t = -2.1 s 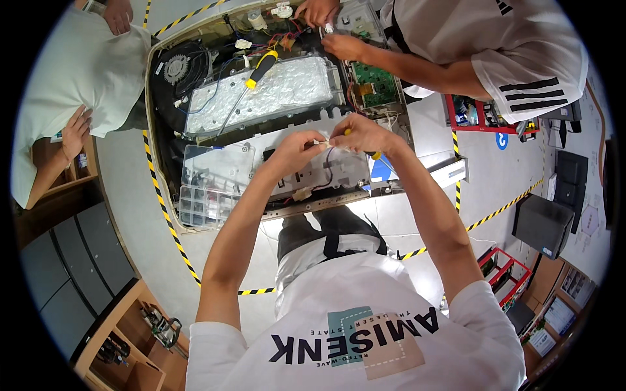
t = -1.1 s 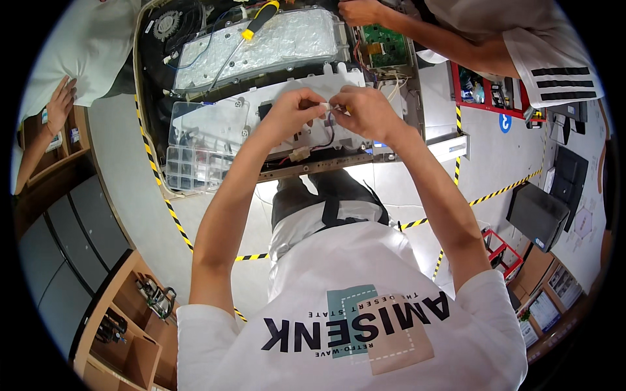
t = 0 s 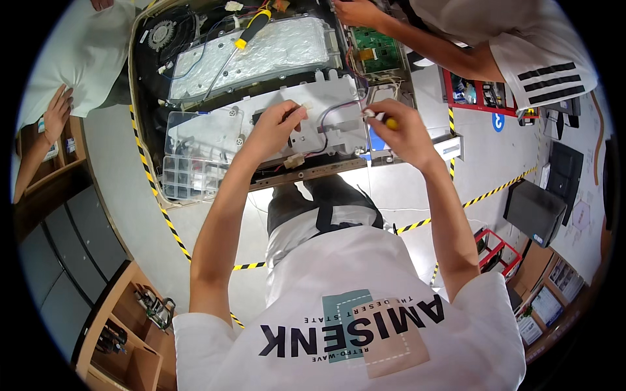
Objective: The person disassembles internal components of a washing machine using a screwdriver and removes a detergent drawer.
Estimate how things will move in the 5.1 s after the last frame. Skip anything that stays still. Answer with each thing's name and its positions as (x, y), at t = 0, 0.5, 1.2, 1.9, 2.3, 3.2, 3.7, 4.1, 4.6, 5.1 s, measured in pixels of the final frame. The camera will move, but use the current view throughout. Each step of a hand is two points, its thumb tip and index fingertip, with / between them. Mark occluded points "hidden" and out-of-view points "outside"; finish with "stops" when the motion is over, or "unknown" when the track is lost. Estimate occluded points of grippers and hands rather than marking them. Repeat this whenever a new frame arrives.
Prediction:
yellow and black screwdriver: (389, 125) (438, 152) (436, 176) hidden hidden hidden hidden hidden hidden hidden
small white connector on gray lead: (304, 108) (297, 97) (288, 82) stops
small white connector with pale wires: (369, 113) (434, 106) (416, 137) hidden hidden hidden hidden hidden hidden hidden
white plug with red and blue wires: (299, 159) (299, 159) (299, 159) (285, 137) (293, 147) (290, 157) (299, 153) (338, 142) (393, 152) (389, 154)
cream connector on black cable: (291, 162) (291, 162) (291, 162) (277, 143) (283, 152) (282, 154) (283, 156) (284, 143) (288, 158) (289, 156)
left hand: (305, 112)/(303, 120) (298, 102)/(297, 105) (268, 132)/(255, 122) (270, 135)/(275, 129) (280, 156)/(284, 140) (281, 162)/(282, 144) (281, 165)/(282, 147) (286, 151)/(283, 135) (292, 167)/(287, 150) (292, 165)/(287, 147)
right hand: (374, 121)/(371, 113) (433, 113)/(427, 109) (420, 143)/(419, 139) (399, 155)/(400, 140) (313, 163)/(304, 135) (299, 164)/(297, 145) (313, 160)/(313, 144) (345, 155)/(346, 133) (396, 161)/(397, 144) (389, 164)/(390, 153)

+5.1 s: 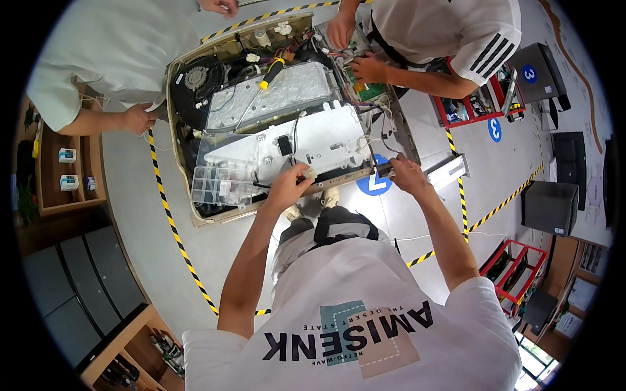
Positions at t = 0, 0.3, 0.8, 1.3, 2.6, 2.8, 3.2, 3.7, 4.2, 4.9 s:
yellow and black screwdriver: hidden hidden hidden (410, 213) (405, 211) (403, 211) (404, 213) (409, 217) (410, 222) (408, 228)
clear plastic compartment box: (224, 169) (224, 169) (224, 169) (224, 169) (224, 169) (224, 169) (224, 169) (223, 170) (221, 170) (197, 186)
left hand: (312, 181)/(307, 168) (313, 180)/(307, 168) (312, 175)/(306, 163) (310, 180)/(303, 167) (284, 159)/(293, 149) (286, 160)/(292, 149) (251, 175)/(246, 165) (208, 187)/(185, 184) (201, 181)/(185, 185) (175, 215)/(177, 207)
right hand: (395, 175)/(394, 166) (391, 178)/(392, 169) (391, 188)/(393, 182) (390, 175)/(397, 188) (391, 178)/(391, 188) (389, 178)/(390, 189) (392, 177)/(391, 187) (398, 182)/(397, 191) (399, 190)/(398, 196) (395, 200)/(395, 205)

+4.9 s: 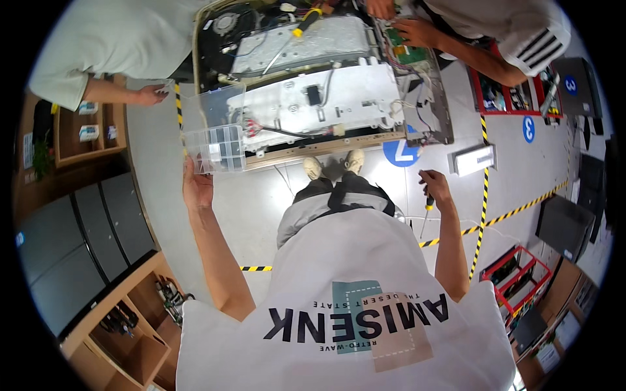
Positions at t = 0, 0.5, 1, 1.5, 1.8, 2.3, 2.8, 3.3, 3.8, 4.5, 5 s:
clear plastic compartment box: (215, 130) (203, 214) (203, 234) (189, 220) (189, 216) (208, 179) (274, 124) (272, 120) (274, 121) (272, 118) (261, 118)
left hand: (189, 159)/(192, 151) (187, 230)/(189, 220) (195, 247)/(197, 236) (175, 225)/(180, 215) (177, 225)/(182, 214) (183, 189)/(188, 180) (245, 140)/(249, 136) (250, 145)/(244, 142) (251, 149)/(242, 142) (258, 159)/(241, 144) (240, 143)/(226, 131)
right hand: (422, 172)/(420, 178) (394, 174)/(397, 179) (326, 173)/(333, 170) (249, 150)/(262, 139) (249, 147)/(261, 140) (262, 140)/(272, 138) (325, 137)/(331, 136) (321, 139)/(327, 137) (322, 139)/(328, 136) stops

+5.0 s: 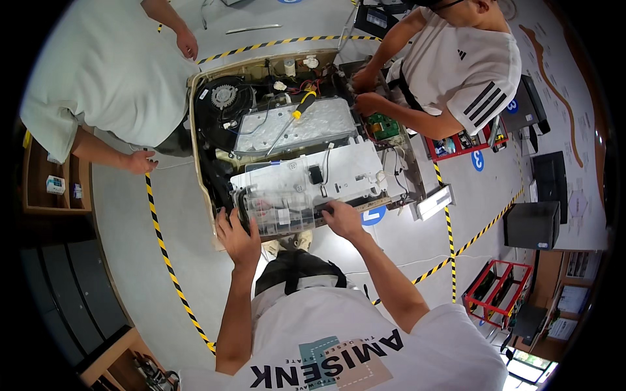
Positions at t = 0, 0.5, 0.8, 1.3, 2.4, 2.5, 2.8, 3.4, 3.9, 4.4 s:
left hand: (251, 221)/(237, 209) (304, 199)/(292, 178) (296, 187)/(280, 167) (290, 187)/(276, 169) unknown
right hand: (325, 212)/(329, 209) (328, 211)/(332, 208) (363, 195)/(365, 196) (367, 189)/(370, 192) (366, 185)/(371, 193) (366, 185)/(372, 193) (366, 185)/(371, 193) (366, 184)/(372, 193) (366, 183)/(372, 192) (377, 174)/(382, 168)

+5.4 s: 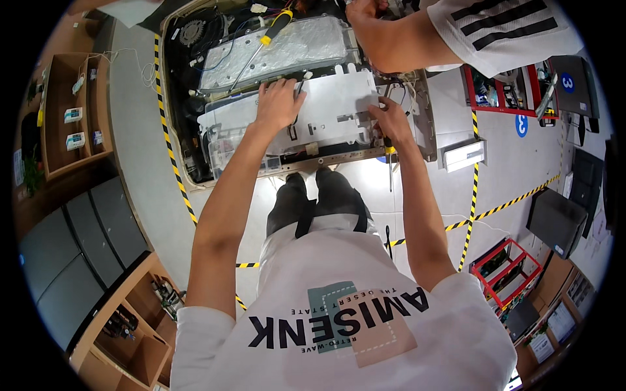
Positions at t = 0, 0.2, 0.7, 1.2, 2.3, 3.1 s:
yellow and black screwdriver: (389, 150) (390, 153) (393, 152) (397, 150) (404, 155) (407, 153)
clear plastic compartment box: (241, 143) (241, 143) (241, 143) (241, 143) (167, 184) (166, 193)
left hand: (300, 93)/(292, 80) (264, 95)/(257, 82) (208, 169)/(196, 168) (215, 164)/(205, 165) (165, 212)/(168, 212) (168, 219)/(171, 220)
right hand: (370, 107)/(378, 102) (371, 109)/(378, 103) (373, 110)/(382, 101) (375, 108)/(382, 103) (384, 117)/(388, 117) (388, 116)/(391, 116)

